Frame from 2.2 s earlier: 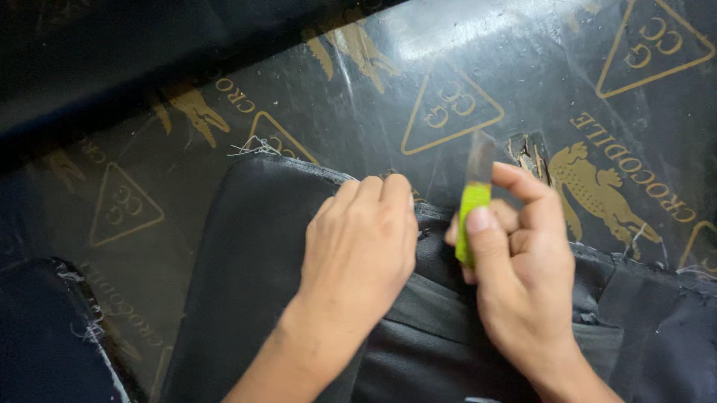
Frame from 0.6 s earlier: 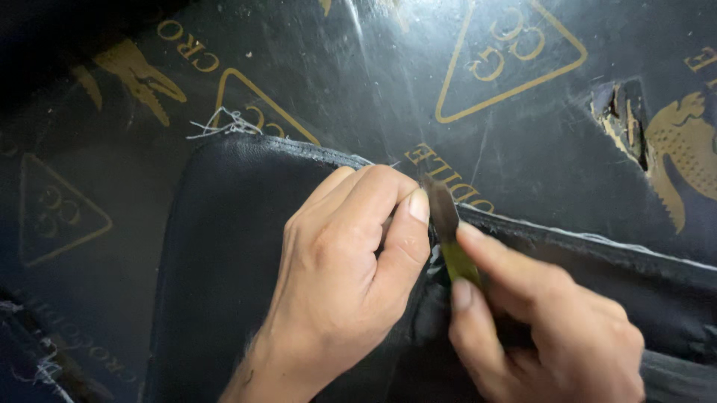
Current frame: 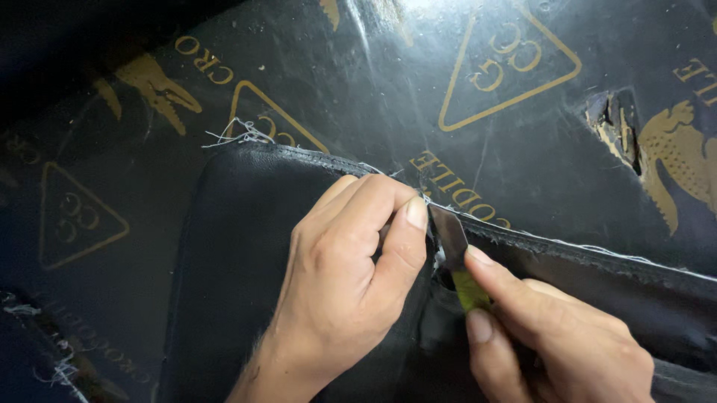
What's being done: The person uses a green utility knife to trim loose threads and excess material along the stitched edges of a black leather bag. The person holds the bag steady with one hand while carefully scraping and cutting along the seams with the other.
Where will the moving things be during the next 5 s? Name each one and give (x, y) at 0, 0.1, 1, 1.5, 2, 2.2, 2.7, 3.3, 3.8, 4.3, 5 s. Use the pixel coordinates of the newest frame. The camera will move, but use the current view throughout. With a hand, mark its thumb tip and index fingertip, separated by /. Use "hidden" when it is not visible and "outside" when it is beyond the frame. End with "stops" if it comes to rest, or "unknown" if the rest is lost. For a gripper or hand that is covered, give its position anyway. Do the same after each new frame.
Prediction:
green-handled utility knife: (460, 266) (461, 266) (473, 259) (459, 261) (448, 249) (452, 261) (549, 201) (462, 203) (450, 225) (441, 217) (456, 244)
left hand: (418, 207)/(414, 222) (420, 207)/(413, 222) (413, 207)/(406, 219) (416, 208)/(409, 220) (416, 204)/(409, 216) (414, 204)/(407, 213) (475, 179)/(412, 199) (417, 199)/(401, 212) (416, 196)/(403, 222) (412, 202)/(403, 218) (404, 205)/(398, 218)
right hand: (483, 306)/(484, 251) (487, 305)/(486, 249) (494, 297)/(507, 240) (480, 299)/(475, 247) (464, 293)/(470, 236) (467, 302)/(470, 247) (548, 233)/(542, 213) (471, 234)/(483, 237) (458, 259)/(477, 266) (454, 252)/(481, 268) (475, 277)/(499, 289)

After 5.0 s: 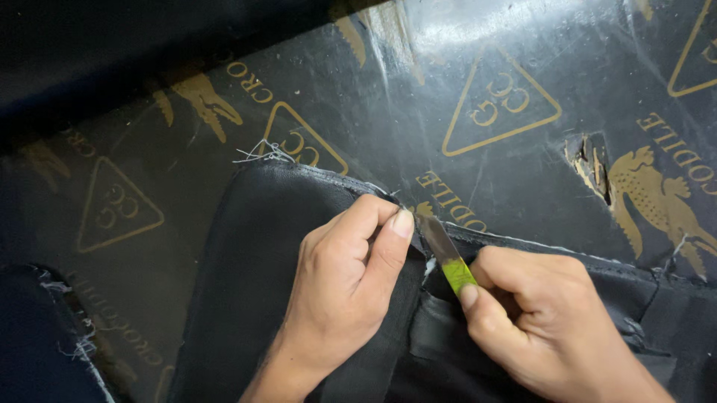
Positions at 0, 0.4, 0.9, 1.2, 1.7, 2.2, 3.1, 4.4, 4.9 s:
green-handled utility knife: (450, 260) (454, 266) (489, 249) (533, 219) (509, 204) (460, 246) (452, 239) (435, 245) (435, 239)
black leather bag panel with pocket: (417, 347) (416, 345) (415, 347) (418, 352) (417, 346) (409, 349) (407, 355) stops
left hand: (406, 218)/(400, 229) (406, 217)/(394, 233) (403, 218)/(394, 232) (420, 211)/(404, 226) (415, 209)/(398, 225) (406, 222)/(394, 230) (410, 227)/(398, 233) (405, 224)/(396, 233) (402, 227)/(394, 233)
right hand: (466, 291)/(487, 304) (469, 300)/(501, 311) (494, 269)/(495, 295) (535, 243)/(519, 249) (515, 215)/(509, 199) (475, 265)/(476, 237) (455, 267)/(473, 259) (445, 271)/(468, 269) (439, 256)/(471, 265)

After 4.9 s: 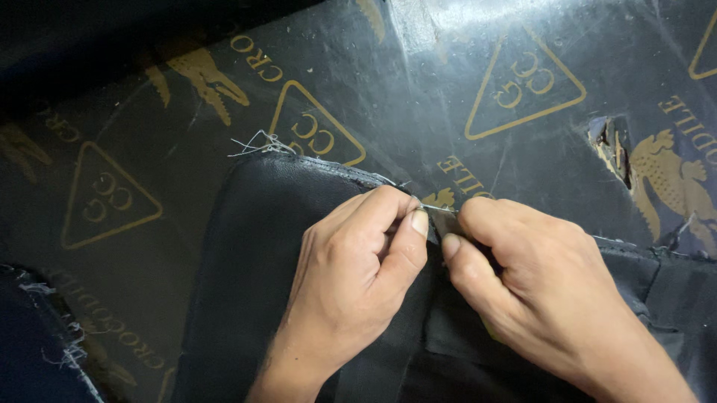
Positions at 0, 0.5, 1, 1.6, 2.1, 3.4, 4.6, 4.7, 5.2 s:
green-handled utility knife: (447, 227) (443, 226) (443, 227) (444, 228) (461, 270) (517, 202) (526, 165) (527, 171) (517, 179)
black leather bag panel with pocket: (428, 347) (426, 345) (427, 349) (427, 349) (425, 347) (421, 327) (427, 257) stops
left hand: (421, 215)/(410, 222) (417, 214)/(409, 218) (414, 220)/(407, 223) (414, 222)/(407, 225) (410, 226)/(404, 226) (440, 175)/(433, 169) (495, 84)/(464, 99) (479, 98)/(451, 116) (492, 88)/(458, 111)
right hand: (452, 245)/(484, 253) (451, 251)/(475, 252) (449, 247)/(482, 254) (448, 249)/(485, 254) (448, 244)/(491, 255) (547, 156)/(527, 157) (530, 116)/(536, 110) (532, 127)/(535, 118) (514, 119)/(522, 128)

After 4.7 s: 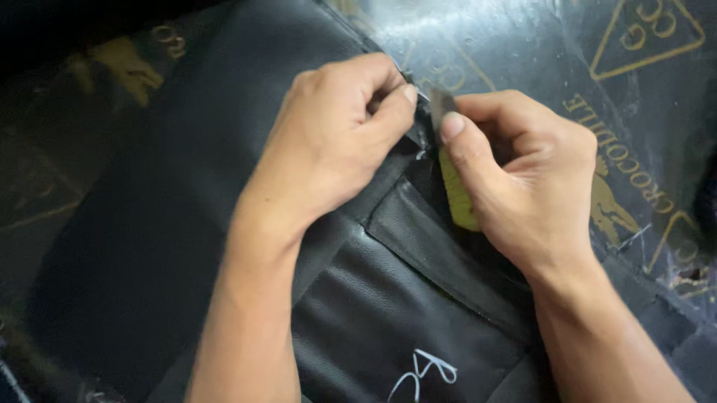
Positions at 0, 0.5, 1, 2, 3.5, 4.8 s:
green-handled utility knife: (453, 166) (446, 173) (444, 177) (590, 265) (483, 237) (654, 173)
black leather bag panel with pocket: (358, 246) (356, 248) (355, 247) (386, 271) (366, 288) (374, 291)
left hand: (405, 94)/(384, 112) (413, 85)/(387, 107) (408, 87)/(383, 111) (526, 175)/(504, 175) (479, 162)/(464, 163) (503, 193)/(471, 167)
right hand: (453, 123)/(459, 114) (440, 116)/(451, 125) (441, 125)/(448, 136) (618, 232)/(601, 229) (490, 200)/(504, 193) (643, 174)/(677, 143)

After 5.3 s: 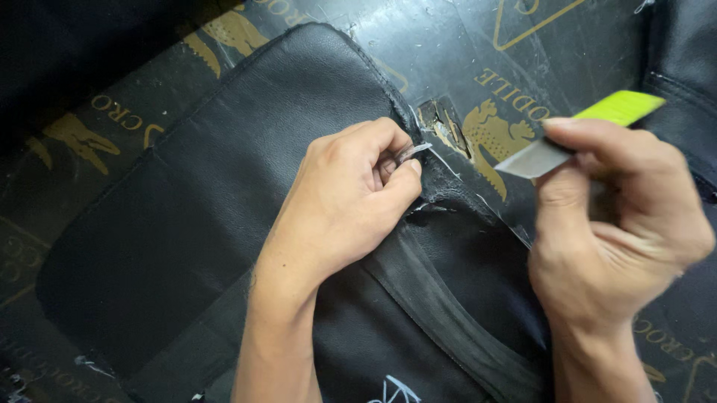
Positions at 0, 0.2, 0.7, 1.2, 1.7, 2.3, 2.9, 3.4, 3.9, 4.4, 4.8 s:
green-handled utility knife: (580, 129) (540, 125) (498, 93) (491, 91) (487, 96) (511, 110) (514, 109) (566, 110) (551, 139) (544, 141) (531, 140)
left hand: (410, 165)/(401, 167) (417, 158)/(404, 156) (419, 156)/(406, 154) (420, 163)/(403, 167) (419, 165)/(401, 168) (414, 163)/(403, 168) (412, 162)/(404, 169) (436, 144)/(411, 156) (423, 119)/(407, 131) (458, 139)/(402, 143) (417, 154)/(398, 153)
right hand: (557, 156)/(565, 135) (545, 157)/(528, 129) (484, 106)/(488, 105) (465, 118)/(482, 128) (455, 123)/(475, 148) (464, 126)/(470, 145) (471, 130)/(477, 139) (524, 113)/(529, 117) (510, 128)/(489, 134) (503, 122)/(482, 131) (482, 127)/(468, 160)

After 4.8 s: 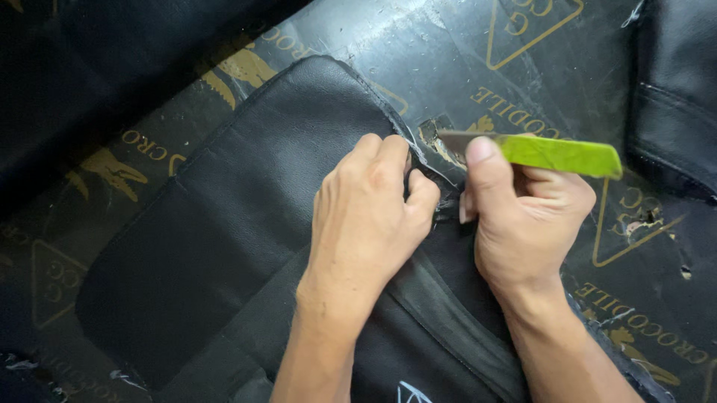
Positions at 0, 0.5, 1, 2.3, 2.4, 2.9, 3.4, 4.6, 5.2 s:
green-handled utility knife: (529, 151) (514, 183) (505, 179) (549, 157) (533, 162) (569, 157) (534, 157) (499, 176) (518, 158)
left hand: (421, 168)/(403, 168) (413, 159)/(404, 171) (416, 159)/(406, 169) (462, 176)/(415, 159) (453, 178)/(411, 158) (425, 182)/(405, 143) (423, 162)/(418, 115) (417, 168)/(412, 129) (415, 170)/(409, 132)
right hand: (481, 141)/(470, 171) (464, 169)/(466, 186) (451, 172)/(460, 182) (501, 143)/(501, 112) (496, 138)/(508, 100) (546, 144)/(506, 131) (502, 146)/(508, 140) (464, 159)/(471, 164) (492, 144)/(488, 136)

